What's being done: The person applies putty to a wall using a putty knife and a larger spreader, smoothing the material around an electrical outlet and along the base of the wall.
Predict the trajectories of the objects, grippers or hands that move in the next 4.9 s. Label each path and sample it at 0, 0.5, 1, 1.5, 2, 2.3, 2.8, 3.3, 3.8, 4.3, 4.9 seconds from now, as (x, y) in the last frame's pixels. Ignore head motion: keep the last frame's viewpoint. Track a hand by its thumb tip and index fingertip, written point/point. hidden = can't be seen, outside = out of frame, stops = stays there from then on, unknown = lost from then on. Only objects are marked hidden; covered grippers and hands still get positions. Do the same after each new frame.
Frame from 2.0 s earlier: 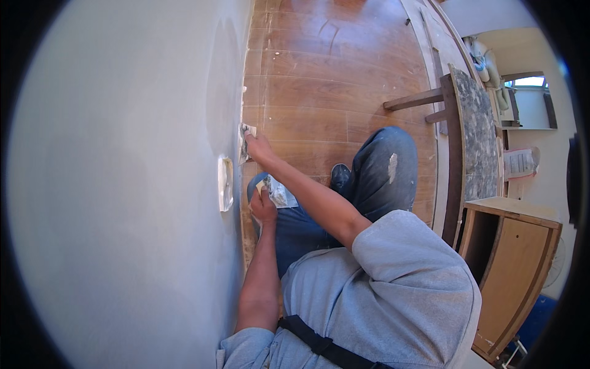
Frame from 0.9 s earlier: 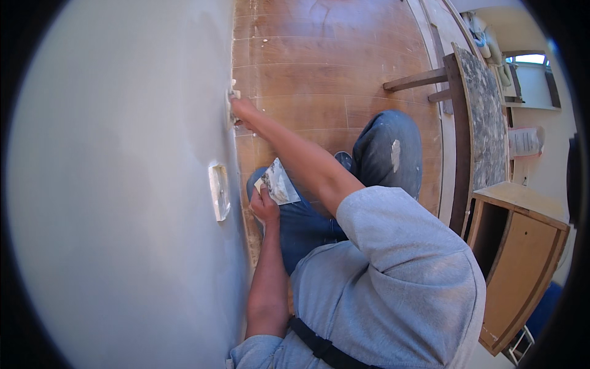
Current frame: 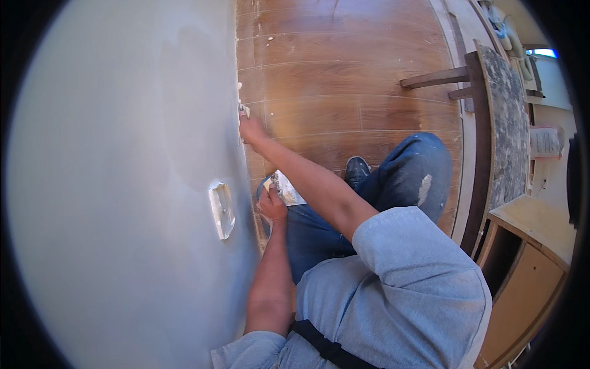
wide steel putty scraper with wooden grip: (242, 112) (198, 176) (227, 145) (233, 139) (231, 105) (205, 103) (229, 113) (198, 93) (216, 182) (223, 66) (274, 147)
putty-covered spreader blade: (287, 190) (284, 185) (283, 184) (282, 183) (281, 192) (276, 194) (280, 195) (281, 192) (285, 185) (280, 187) (261, 179)
left hand: (271, 184)/(274, 184) (272, 185)/(271, 189) (269, 187)/(266, 189) (267, 192)/(268, 193) (267, 190)/(270, 190) (267, 190)/(270, 192) (268, 188)/(272, 191) (267, 188)/(272, 188) (269, 188)/(271, 189) (266, 188)/(270, 189) (246, 186)/(253, 180)
right hand: (239, 112)/(241, 114) (210, 190)/(205, 167) (228, 148)/(230, 147) (233, 146)/(236, 141) (229, 98)/(231, 106) (201, 89)/(208, 93) (231, 123)/(230, 110) (204, 107)/(200, 88) (235, 189)/(221, 176) (224, 71)/(226, 65) (281, 151)/(274, 147)

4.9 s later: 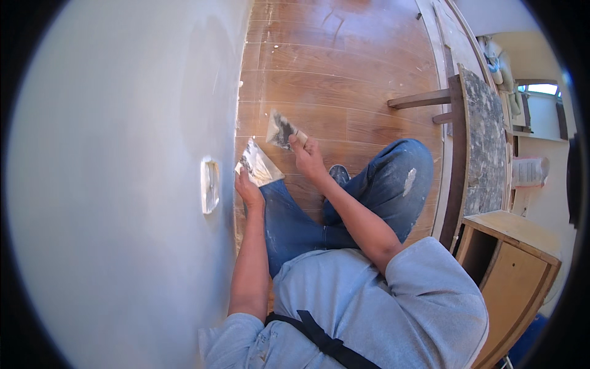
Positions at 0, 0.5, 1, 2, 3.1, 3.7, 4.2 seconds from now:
wide steel putty scraper with wooden grip: (284, 132) (289, 180) (273, 176) (246, 226) (264, 208) stops
putty-covered spreader blade: (258, 165) (253, 187) (298, 214) (265, 240) (275, 228) stops
left hand: (242, 168)/(249, 165) (235, 194)/(243, 179) (269, 213)/(277, 194) (249, 247)/(252, 240) (258, 232)/(262, 228) stops
right hand: (290, 137)/(283, 133) (315, 184)/(293, 183) (292, 178)/(278, 179) (228, 105)/(222, 88) (234, 100)/(226, 92) (224, 108)/(218, 91) (230, 108)/(225, 95)

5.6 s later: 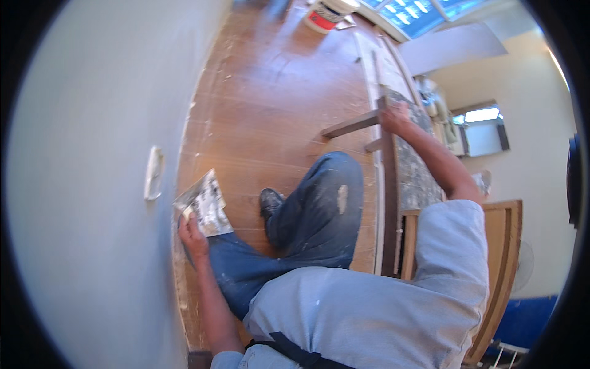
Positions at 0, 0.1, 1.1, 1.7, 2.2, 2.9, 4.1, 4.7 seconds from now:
wide steel putty scraper with wooden grip: (197, 192) (202, 190) (190, 168) (199, 114) (207, 66) (198, 112) (196, 109) (176, 87)
putty-covered spreader blade: (210, 213) (212, 212) (221, 195) (201, 254) (211, 291) stops
left hand: (191, 214)/(197, 212) (193, 213)/(199, 211) (200, 205)/(207, 201) (185, 272)/(185, 265) (202, 305)/(200, 300) (201, 304)/(198, 298) (199, 300)/(198, 293) (202, 302)/(200, 298)
right hand: (389, 122)/(390, 120) (384, 116)/(387, 115) (236, 168)/(214, 180) (219, 102)/(203, 102) (209, 68)/(212, 64) (202, 114)/(199, 114) (200, 99)/(195, 103) (188, 92)/(188, 81)

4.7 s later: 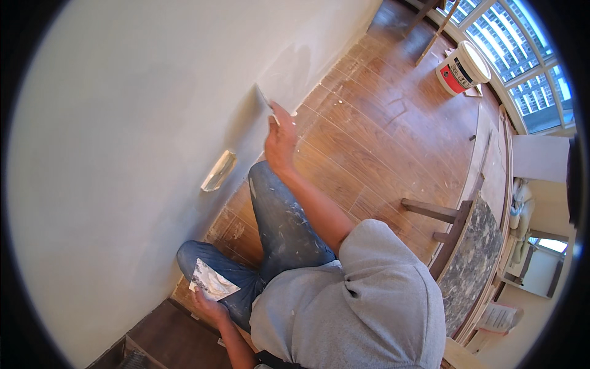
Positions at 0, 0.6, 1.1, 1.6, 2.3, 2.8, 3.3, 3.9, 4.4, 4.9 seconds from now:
wide steel putty scraper with wooden grip: (265, 103) (243, 208) (211, 242) (249, 183) (295, 114) (279, 74) (296, 116) (264, 86) (290, 116) (258, 106)
putty-covered spreader blade: (211, 281) (217, 234) (187, 254) (183, 272) (199, 274) stops
left hand: (196, 288)/(198, 282) (200, 246)/(202, 236) (171, 261)/(170, 247) (168, 279)/(166, 266) (185, 278)/(184, 271) stops
right hand: (276, 114)/(281, 102) (255, 213)/(242, 203) (236, 237)/(213, 248) (271, 183)/(254, 177) (299, 107)/(299, 112) (273, 83)/(282, 76) (305, 106)/(296, 110) (268, 99)/(276, 82) (297, 107)/(289, 111) (262, 119)/(271, 103)

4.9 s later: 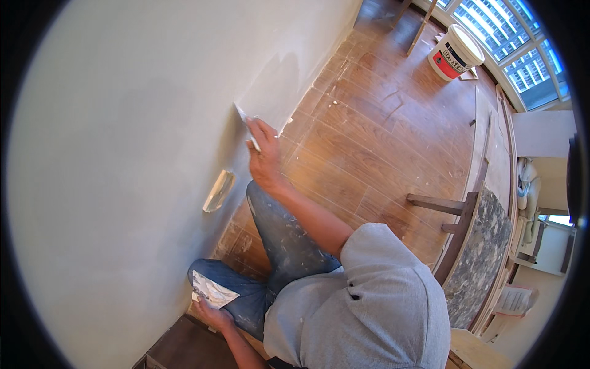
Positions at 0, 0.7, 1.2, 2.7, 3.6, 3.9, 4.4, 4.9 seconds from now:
wide steel putty scraper with wooden grip: (246, 124) (261, 119) (281, 146) (238, 140) (261, 164) (258, 153) (253, 142) (217, 209)
right hand: (252, 137)/(258, 119) (259, 127)/(263, 121) (282, 142)/(278, 147) (235, 153)/(242, 139) (261, 152)/(254, 152) (263, 140)/(254, 141) (254, 125)/(249, 127) (232, 224)/(225, 214)

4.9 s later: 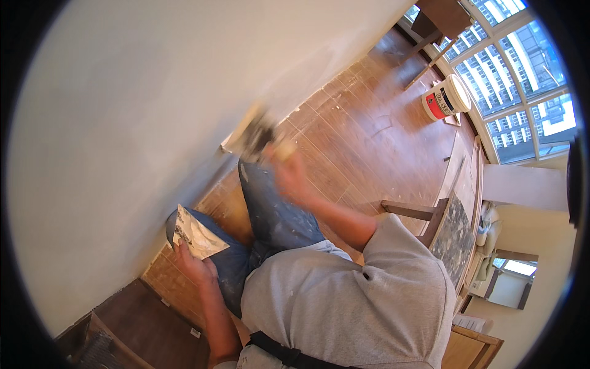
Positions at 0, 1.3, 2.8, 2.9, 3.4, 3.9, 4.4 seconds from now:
wide steel putty scraper with wooden grip: (255, 135) (271, 110) (231, 194) (230, 194) (229, 193) (229, 194) (236, 186)
putty-covered spreader blade: (195, 235) (192, 247) (184, 241) (184, 242) (190, 242) (193, 241) (198, 233)
right hand: (266, 152)/(260, 142) (275, 109)/(273, 107) (233, 181)/(224, 188) (232, 182)/(223, 187) (232, 172)/(223, 186) (234, 169)/(223, 185) (238, 163)/(225, 176)

